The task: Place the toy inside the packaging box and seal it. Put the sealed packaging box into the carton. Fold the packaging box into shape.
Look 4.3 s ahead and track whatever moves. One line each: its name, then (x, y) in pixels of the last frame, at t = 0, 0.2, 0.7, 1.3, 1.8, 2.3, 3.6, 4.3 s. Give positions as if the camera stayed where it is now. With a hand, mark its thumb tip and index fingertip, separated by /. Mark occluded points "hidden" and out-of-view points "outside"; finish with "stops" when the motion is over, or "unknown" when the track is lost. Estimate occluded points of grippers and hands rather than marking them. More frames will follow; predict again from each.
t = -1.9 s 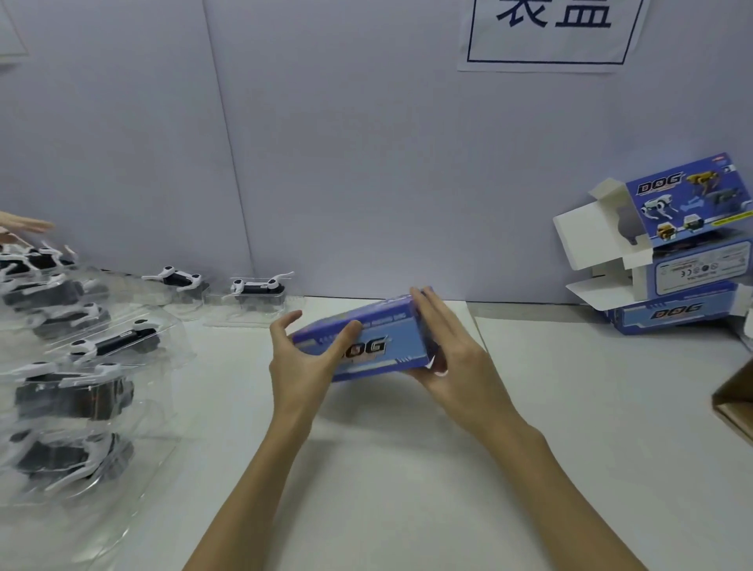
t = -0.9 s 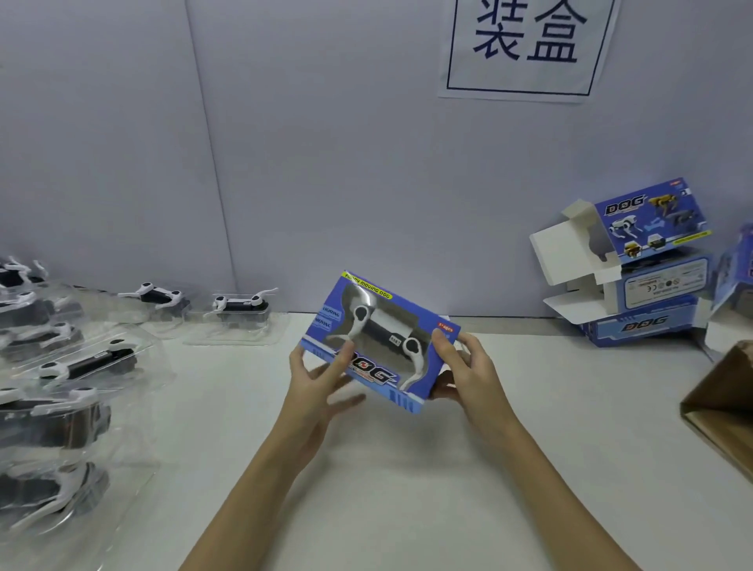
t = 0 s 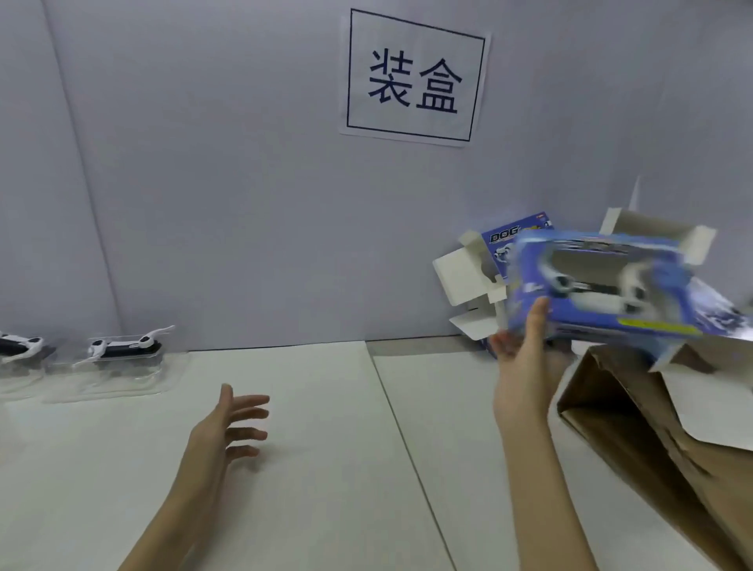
blue DOG box with toy dog inside: (600, 288) outside outside outside outside hidden outside hidden
blue DOG packaging box: (497, 308) (497, 308) (534, 301) (517, 302) (399, 313) (344, 344) (352, 351) (340, 354)
blue DOG packaging box: (528, 333) (528, 333) (528, 333) (528, 333) (368, 377) (356, 413) stops
blue DOG packaging box: (513, 235) (513, 235) (513, 235) (513, 235) (413, 268) (348, 301) stops
left hand: (226, 386)/(268, 402) (236, 388)/(277, 411) (251, 403)/(279, 430) (256, 404)/(281, 431) (276, 424)/(270, 388) (260, 418)/(275, 395) (260, 426)/(269, 387) (255, 422)/(259, 381)
right hand: (539, 299)/(538, 312) (491, 322)/(496, 321) (456, 335)/(461, 316) (460, 349)/(468, 328) (387, 360)/(367, 328) (320, 412)/(292, 387) (705, 385)/outside (408, 376)/(414, 328)

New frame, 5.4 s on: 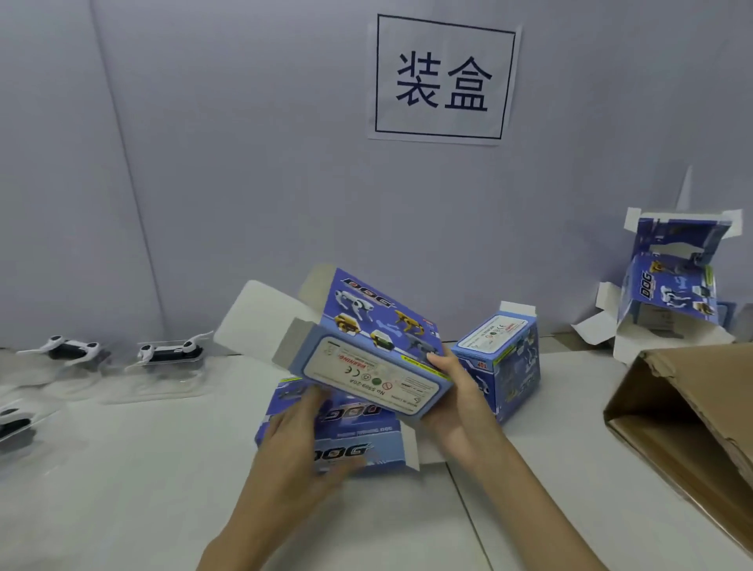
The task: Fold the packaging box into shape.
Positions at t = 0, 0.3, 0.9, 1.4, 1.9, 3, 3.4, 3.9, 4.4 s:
blue DOG packaging box: (367, 344) (389, 331) (308, 373) (338, 416) (332, 457) (327, 448) (325, 456) (333, 456) (286, 431)
blue DOG packaging box: (339, 426) (353, 409) (328, 402) stops
left hand: (364, 468)/(345, 395) (318, 436)/(315, 390) (287, 382)/(235, 348) (310, 410)/(267, 341) (308, 404)/(298, 384) (298, 395)/(289, 368) (298, 397)/(266, 375) (305, 399)/(304, 364) (374, 448)/(352, 386)
right hand: (423, 358)/(418, 337) (435, 353)/(444, 335) (373, 383)/(381, 388) (394, 374)/(381, 340) (375, 375)/(352, 372) (367, 374)/(357, 352) (363, 396)/(381, 370) (370, 386)/(357, 353) (360, 388)/(349, 368)

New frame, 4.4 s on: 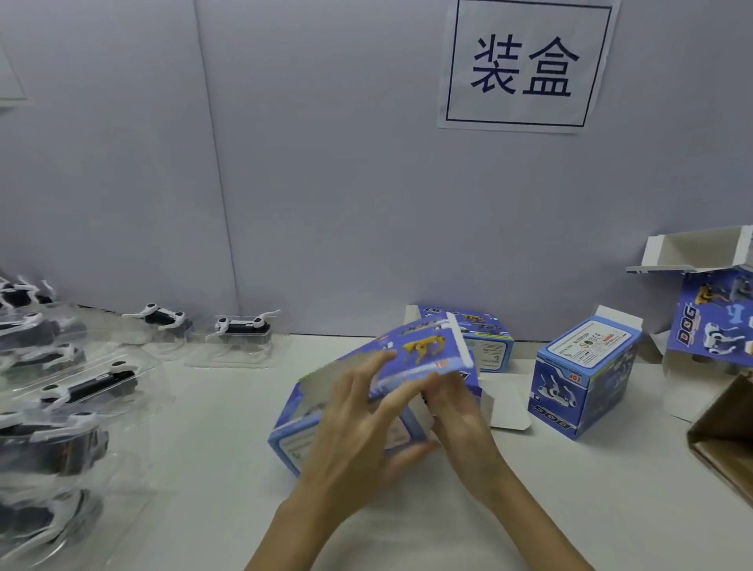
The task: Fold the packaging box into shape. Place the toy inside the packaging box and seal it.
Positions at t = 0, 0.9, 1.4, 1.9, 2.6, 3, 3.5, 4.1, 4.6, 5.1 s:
blue DOG packaging box: (353, 406) (305, 406) (302, 404) (300, 401) (300, 392) (291, 386) (291, 389) (308, 394) (317, 394) (324, 390)
toy robot dog in clear tray: (52, 447) (52, 447) (64, 432) (355, 312) (457, 349) (451, 360) (431, 393) (401, 439) (429, 439) (405, 438)
left hand: (435, 434)/(418, 371) (313, 375)/(323, 373) unknown
right hand: (427, 373)/(413, 354) (283, 402)/(288, 403) (1, 463)/(40, 421) (343, 337)/(357, 322) (450, 369)/(490, 362) (456, 370)/(461, 341) (438, 401)/(423, 368) (408, 450)/(389, 400) (439, 450)/(410, 410) (434, 408)/(408, 388)

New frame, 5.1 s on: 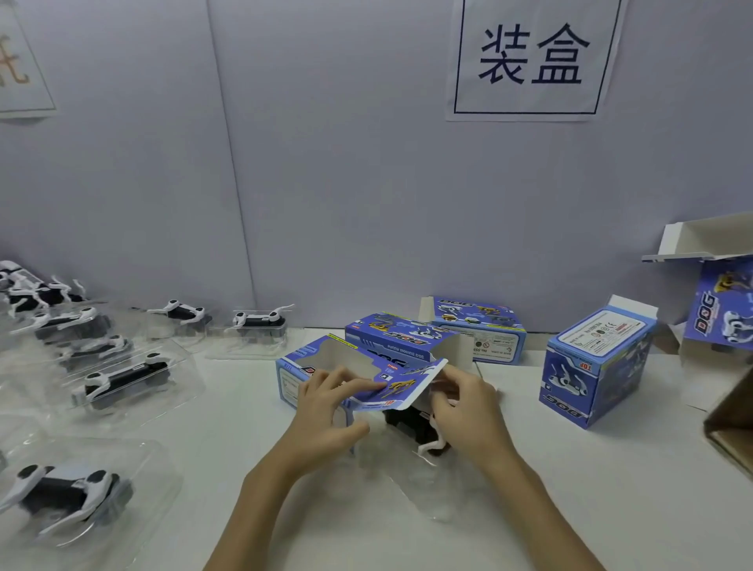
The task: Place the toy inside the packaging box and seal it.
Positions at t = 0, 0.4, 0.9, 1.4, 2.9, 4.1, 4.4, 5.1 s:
blue DOG packaging box: (335, 379) (348, 379) (345, 379) (374, 373) (390, 416) (355, 374) (356, 389) (358, 389)
toy robot dog in clear tray: (415, 426) (421, 426) (346, 369) (375, 374) hidden hidden hidden hidden
left hand: (364, 421)/(388, 384) (437, 476)/(409, 393) (379, 410)/(396, 397) (363, 362)/(331, 314) (373, 350)/(357, 341) (421, 406)/(361, 321) (415, 431)/(383, 333) (419, 430)/(387, 332)
right hand: (443, 396)/(417, 376) (464, 389)/(443, 379) (444, 398)/(427, 373) (433, 359)/(419, 362) (431, 347)/(443, 324) (420, 361)/(428, 350) (411, 362)/(420, 368) (421, 357)/(419, 320)

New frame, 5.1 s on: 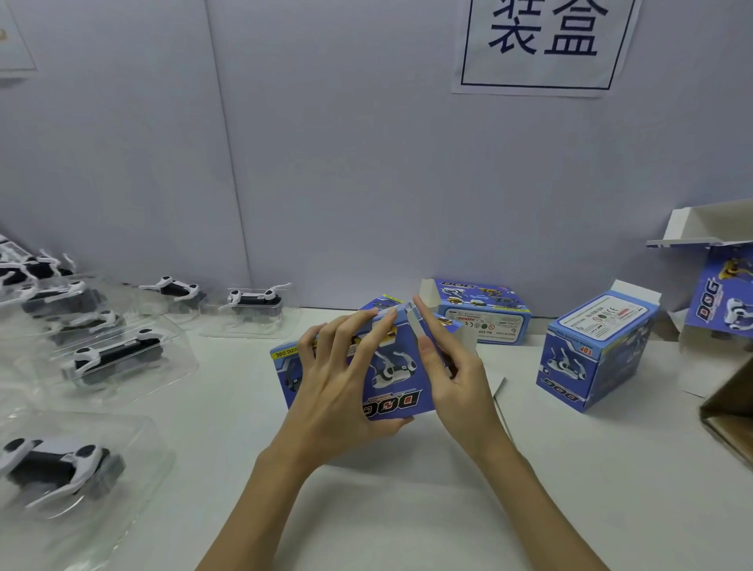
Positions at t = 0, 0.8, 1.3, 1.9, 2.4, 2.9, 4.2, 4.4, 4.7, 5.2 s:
blue DOG packaging box: (355, 367) (356, 367) (352, 359) (350, 354) (347, 356) (346, 354) (351, 359) (351, 363) (388, 351) (356, 340)
left hand: (417, 410)/(387, 311) (419, 409)/(390, 318) (417, 391)/(373, 306) (409, 385)/(360, 303) (406, 381)/(388, 314) (413, 383)/(389, 321) (414, 390)/(366, 306) (418, 390)/(370, 308) (403, 407)/(379, 319) (299, 311)/(299, 321)
right hand: (421, 337)/(420, 298) (418, 340)/(412, 301) (417, 338)/(412, 302) (419, 340)/(411, 304) (399, 351)/(403, 299) (411, 339)/(399, 301) (389, 353)/(401, 303) (397, 350)/(399, 305) (435, 327)/(436, 292) (395, 372)/(426, 294)

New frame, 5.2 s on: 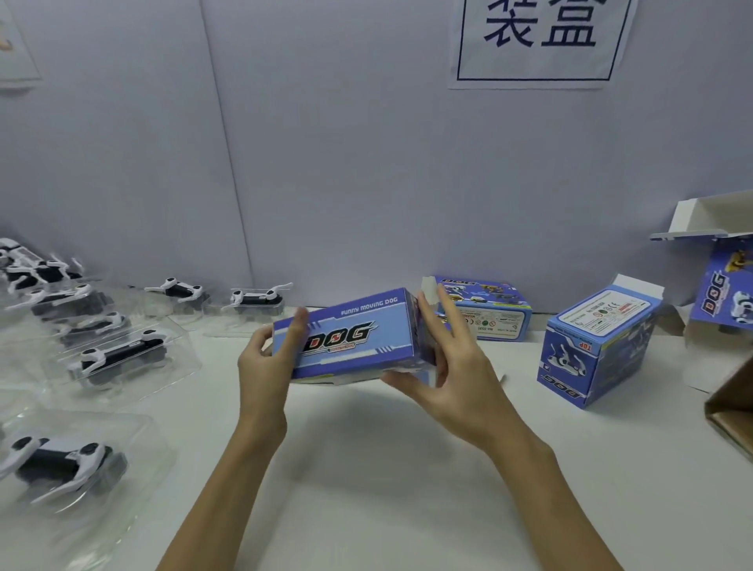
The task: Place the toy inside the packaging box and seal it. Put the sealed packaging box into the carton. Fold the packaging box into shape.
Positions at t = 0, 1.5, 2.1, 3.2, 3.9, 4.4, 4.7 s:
blue DOG packaging box: (423, 327) (423, 327) (371, 339) (375, 371) (377, 382) (395, 377) (378, 382)
left hand: (293, 311)/(296, 320) (347, 340)/(355, 339) (403, 419)/(396, 339) (382, 352)/(355, 299) (385, 360)/(362, 321) (392, 354)/(370, 319) (391, 352)/(379, 317)
right hand: (388, 369)/(420, 291) (477, 332)/(479, 329) (426, 347)/(428, 350) (418, 333)/(436, 290) (434, 321)/(433, 289) (455, 317)/(445, 300) (446, 317)/(428, 318)

